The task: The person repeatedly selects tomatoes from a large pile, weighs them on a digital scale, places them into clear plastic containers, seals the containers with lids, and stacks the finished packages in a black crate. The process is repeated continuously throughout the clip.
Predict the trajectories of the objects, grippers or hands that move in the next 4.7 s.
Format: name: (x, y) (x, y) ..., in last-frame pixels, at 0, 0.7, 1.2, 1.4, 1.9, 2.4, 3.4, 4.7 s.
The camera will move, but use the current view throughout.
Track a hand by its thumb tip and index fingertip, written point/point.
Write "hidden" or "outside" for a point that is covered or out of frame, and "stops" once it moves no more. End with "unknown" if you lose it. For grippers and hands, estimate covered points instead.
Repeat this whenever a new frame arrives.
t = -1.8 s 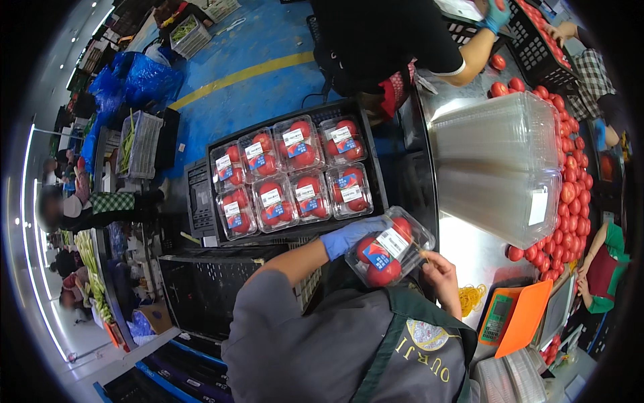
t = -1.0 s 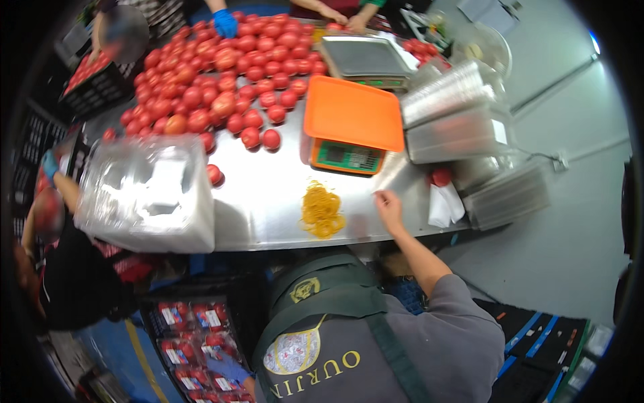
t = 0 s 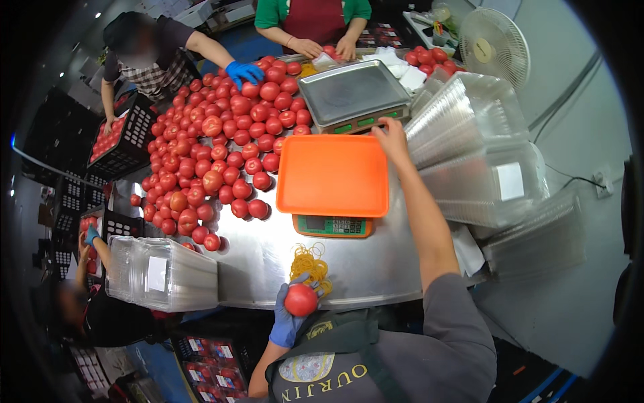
large red tomato: (301, 300) (298, 308) (288, 315) (271, 320) (267, 311) (251, 306) (169, 386) hidden
large red tomato: (381, 126) (361, 133) (324, 210) (309, 228) (307, 254) (404, 151) hidden hidden
left hand: (281, 285)/(305, 275) (281, 296)/(302, 291) (285, 295)/(311, 291) (270, 295)/(298, 285) (270, 280)/(279, 261) (237, 300)/(264, 281) (181, 378)/(181, 366) (164, 364)/(169, 354)
right hand: (372, 134)/(380, 124) (358, 124)/(352, 119) (326, 187)/(286, 212) (300, 233)/(275, 223) (292, 285)/(276, 249) (374, 160)/(395, 142) (247, 191)/(249, 196) (313, 274)/(316, 273)

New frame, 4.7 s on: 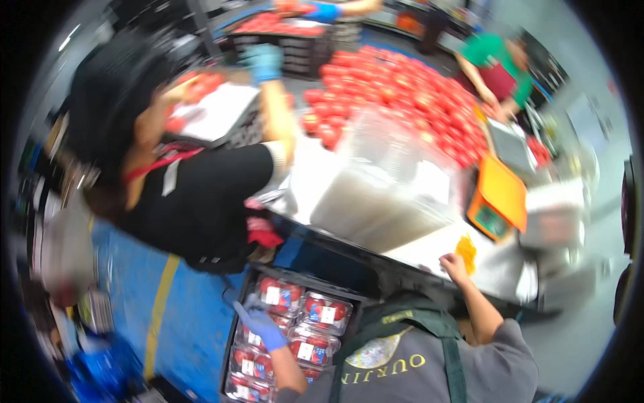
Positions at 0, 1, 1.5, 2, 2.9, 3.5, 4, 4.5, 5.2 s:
red tomato: hidden (459, 153) (442, 143) (467, 160) (506, 193) stops
red tomato: hidden hidden hidden hidden hidden (431, 155) (419, 145) (517, 186) (513, 204)
clear plastic clamshell box: hidden hidden (584, 210) (585, 219) (503, 273) stops
left hand: (226, 302)/(243, 290) (476, 237)/(471, 232) (440, 155)/(433, 136) (458, 148)/(460, 148) (467, 163)/(462, 149) (428, 173)/(419, 163) (436, 193)/(428, 176) (416, 139)/(413, 123) (434, 156)/(421, 139)
right hand: (443, 262)/(442, 263) (579, 208)/(579, 207) (581, 212)/(579, 213) (588, 210)/(589, 215) (498, 290)/(499, 285) (463, 184)/(464, 180) (419, 152)/(422, 136) (511, 191)/(519, 179) (508, 208)/(516, 202)

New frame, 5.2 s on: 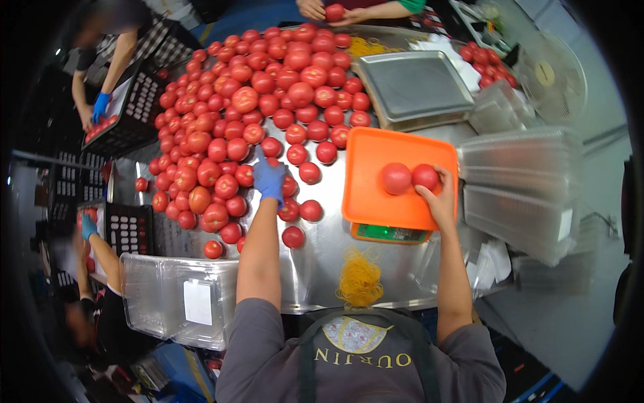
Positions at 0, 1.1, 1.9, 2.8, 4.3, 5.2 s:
red tomato: (395, 178) (395, 178) (395, 178) (404, 195) (423, 291) (426, 290)
red tomato: (425, 178) (424, 178) (424, 178) (424, 178) (424, 178) (438, 269)
red tomato: (272, 165) (357, 181) (357, 181) (371, 205) hidden (405, 280)
white paper liner: (493, 262) (493, 259) (425, 265) (426, 273) (426, 273) hidden
left hand: (282, 160)/(259, 148) (402, 296)/(417, 283) (411, 302)/(416, 299) (390, 225)/(376, 183) (407, 287)/(419, 269) (406, 294)/(418, 272)
right hand: (417, 187)/(433, 167) (500, 257)/(501, 258) (427, 268)/(431, 268) (399, 203)/(407, 178) (425, 287)/(430, 264) (434, 266)/(443, 257)

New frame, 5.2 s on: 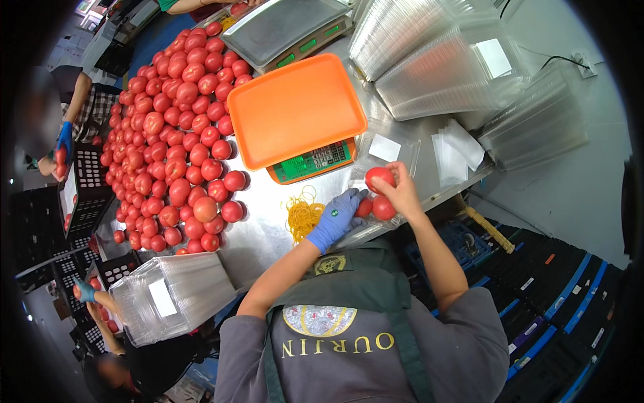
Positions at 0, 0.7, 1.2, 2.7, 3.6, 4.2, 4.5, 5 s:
clear plastic clamshell box: (378, 186) (381, 195) (351, 206) (316, 215) (266, 308) (235, 353) stops
large red tomato: hidden hidden hidden hidden hidden hidden (193, 202) (184, 186)
left hand: (364, 221)/(365, 192) (354, 190)/(346, 175) (335, 209)/(313, 175) (289, 218)/(299, 208) (261, 290)/(268, 277) (252, 354)/(251, 349) (248, 353)/(253, 355) (259, 304)/(265, 300)
right hand: (373, 177)/(384, 165) (412, 196)/(420, 186) (387, 207)/(393, 201) (322, 174)/(316, 172) (290, 262)/(284, 261) (270, 289)/(267, 287) (261, 257)/(258, 253) (178, 187)/(181, 177)

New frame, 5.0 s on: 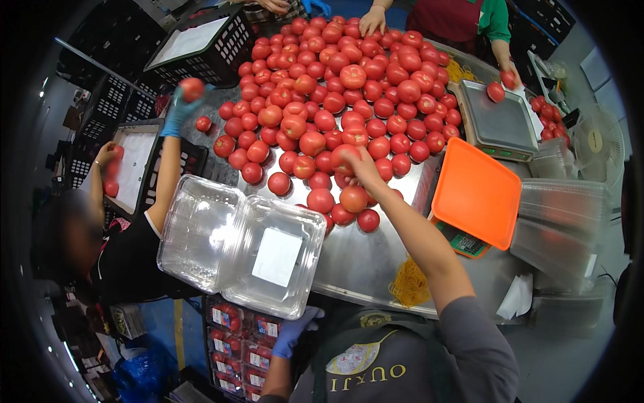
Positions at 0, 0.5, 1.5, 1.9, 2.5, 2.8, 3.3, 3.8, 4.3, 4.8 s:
large red tomato: (345, 158) (418, 207) (491, 195) stops
orange-red tomato: (353, 198) (353, 198) (354, 227) (384, 235) (382, 258) (366, 260) (359, 260) stops
red tomato: hidden (383, 147) (356, 162) (432, 180) (469, 183) stops
red tomato: hidden hidden hidden hidden (416, 134) (416, 134) (416, 134) (416, 134) (391, 106) (416, 145)
left hand: (313, 308)/(317, 308) (413, 219)/(401, 186) (334, 227)/(346, 215) (374, 240)/(375, 208) (362, 249)/(378, 230) (373, 260)/(358, 240) (365, 265)/(353, 241) (363, 274)/(344, 246) stops
right hand: (342, 154)/(347, 147) (434, 192)/(414, 190) (353, 170)/(349, 163) (433, 178)/(430, 166) (456, 190)/(465, 178) (387, 212)/(390, 193) (379, 218)/(381, 195) (404, 154)/(403, 149) (388, 128)/(384, 118) (414, 159)/(416, 133)

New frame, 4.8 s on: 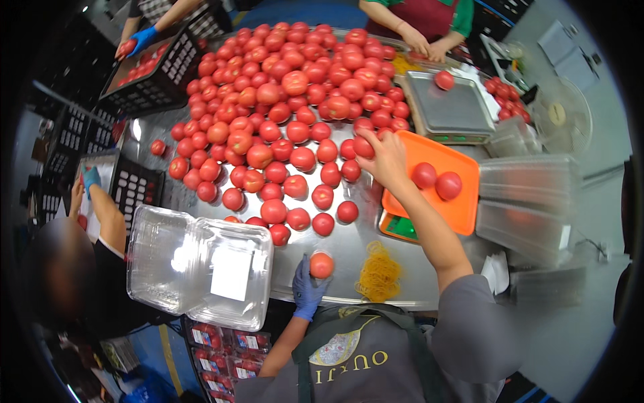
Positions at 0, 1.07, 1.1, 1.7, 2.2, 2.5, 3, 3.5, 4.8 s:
red tomato: (365, 145) (427, 207) (427, 207) (375, 211) hidden hidden hidden hidden hidden
red tomato: hidden hidden hidden hidden hidden (331, 163) (426, 196) stops
clear plastic clamshell box: hidden (566, 177) (567, 176) (570, 177) (521, 281) (451, 274) (446, 281) stops
left hand: (332, 278)/(307, 255) (400, 272)/(396, 248) (407, 266)/(403, 240) (393, 215)/(379, 192) (334, 169)/(330, 156) (343, 169)/(331, 149) (422, 213)/(431, 178) (409, 284)/(426, 275) (466, 283)/(478, 274)
right hand: (365, 158)/(365, 133) (565, 181)/(562, 182) (565, 180)/(561, 182) (570, 174)/(571, 172) (510, 304)/(512, 298) (432, 295)/(436, 289) (494, 270)/(496, 272) (507, 272)/(507, 272) (479, 269)/(482, 270)

